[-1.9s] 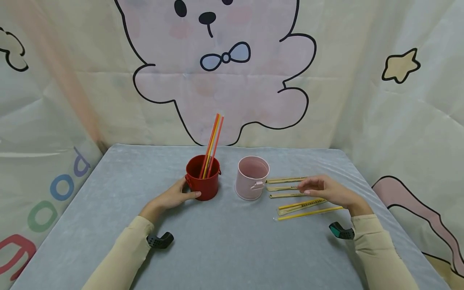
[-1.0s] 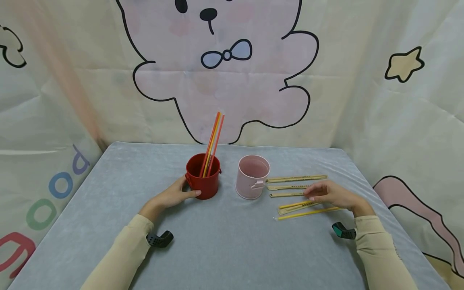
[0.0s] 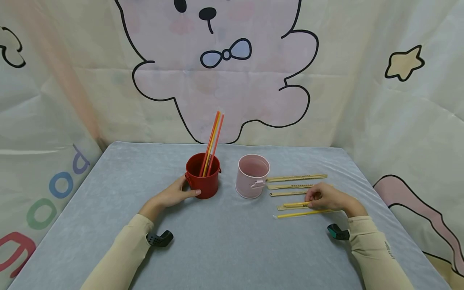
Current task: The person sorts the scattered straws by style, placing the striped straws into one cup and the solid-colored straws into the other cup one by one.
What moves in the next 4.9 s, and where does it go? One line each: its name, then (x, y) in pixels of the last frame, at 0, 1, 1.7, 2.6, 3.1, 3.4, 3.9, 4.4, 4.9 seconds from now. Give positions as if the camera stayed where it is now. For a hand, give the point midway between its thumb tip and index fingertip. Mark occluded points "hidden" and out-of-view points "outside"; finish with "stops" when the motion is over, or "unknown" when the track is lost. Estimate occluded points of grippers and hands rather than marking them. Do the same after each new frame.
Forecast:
yellow plastic straw: (313, 204) (312, 185) (314, 170) (308, 132) (282, 126) (265, 127) (237, 133) (229, 138) (225, 143)
right hand: (312, 206) (314, 186) (313, 167) (316, 124) (291, 116) (273, 119) (245, 125) (234, 131) (229, 136)

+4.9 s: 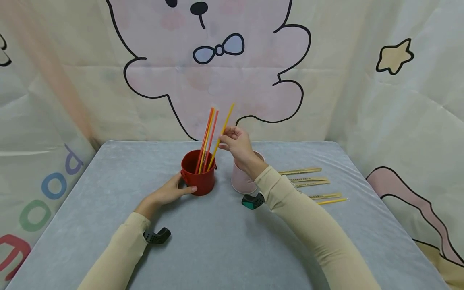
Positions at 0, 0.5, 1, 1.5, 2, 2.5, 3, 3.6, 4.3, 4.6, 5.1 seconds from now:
yellow plastic straw: (319, 204) (319, 204) (319, 204) (319, 204) (319, 204) (319, 204) (319, 204) (319, 204) (319, 204) (319, 204) (305, 213)
right hand: (224, 133) (219, 136) (216, 136) (220, 133) (224, 129) (226, 131) (249, 141) (279, 162) (309, 193) (313, 203) (312, 209)

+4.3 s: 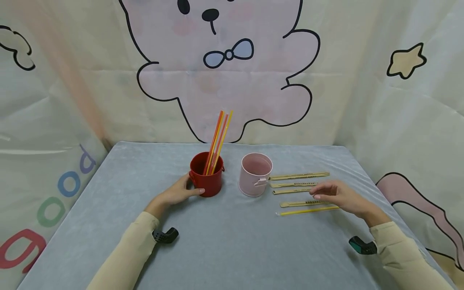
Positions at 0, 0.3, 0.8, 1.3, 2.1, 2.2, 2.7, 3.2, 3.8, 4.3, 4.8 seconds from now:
yellow plastic straw: (313, 210) (313, 210) (316, 213) (318, 205) (311, 191) (311, 190) (307, 177) (304, 163) (295, 155) (286, 152) (277, 153)
right hand: (317, 197) (321, 207) (320, 214) (322, 207) (314, 193) (313, 192) (310, 180) (307, 168) (299, 156) (288, 150) (279, 150)

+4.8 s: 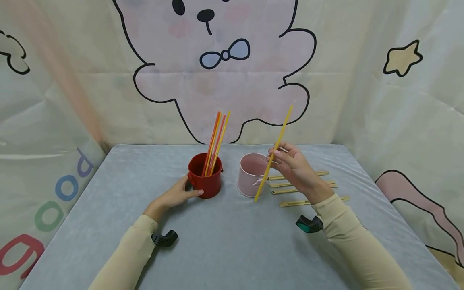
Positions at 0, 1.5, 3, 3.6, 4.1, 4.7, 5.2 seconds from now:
yellow plastic straw: (274, 153) (253, 133) (226, 141) (222, 146) stops
left hand: (205, 181) (204, 182) (204, 181) (205, 181) (204, 181) (199, 177) (174, 159)
right hand: (277, 150) (260, 127) (225, 143) (221, 147) (223, 144) (235, 137) (256, 142)

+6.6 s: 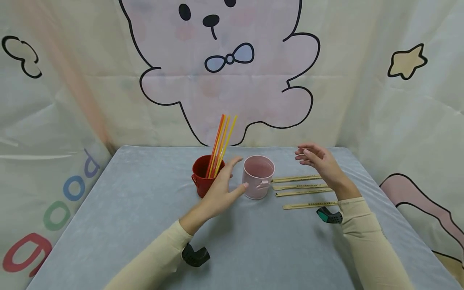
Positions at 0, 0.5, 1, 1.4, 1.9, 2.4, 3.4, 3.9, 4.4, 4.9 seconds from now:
straw in brown paper wrapper: (302, 179) (302, 179) (302, 179) (303, 178) (303, 179) (303, 179) (304, 172) (303, 162) (306, 153) (325, 136)
left hand: (248, 171) (256, 176) (254, 179) stops
right hand: (305, 150) (304, 160) (302, 174) (302, 177) (302, 178) (301, 179) (306, 173) (307, 163) (308, 155) (322, 143)

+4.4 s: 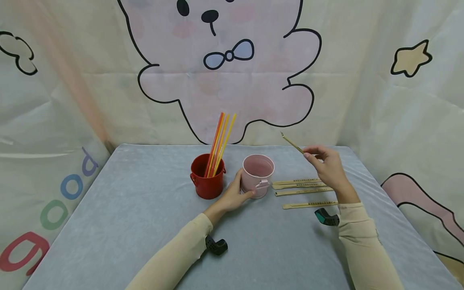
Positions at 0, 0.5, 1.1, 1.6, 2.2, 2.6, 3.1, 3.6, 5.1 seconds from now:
straw in brown paper wrapper: (306, 154) (323, 136) (326, 136) (303, 144) (284, 154) (280, 158) (276, 161) (276, 160) (272, 162)
right hand: (308, 154) (323, 142) (325, 139) (302, 148) (285, 158) (282, 160) (279, 163) (278, 164) (306, 167)

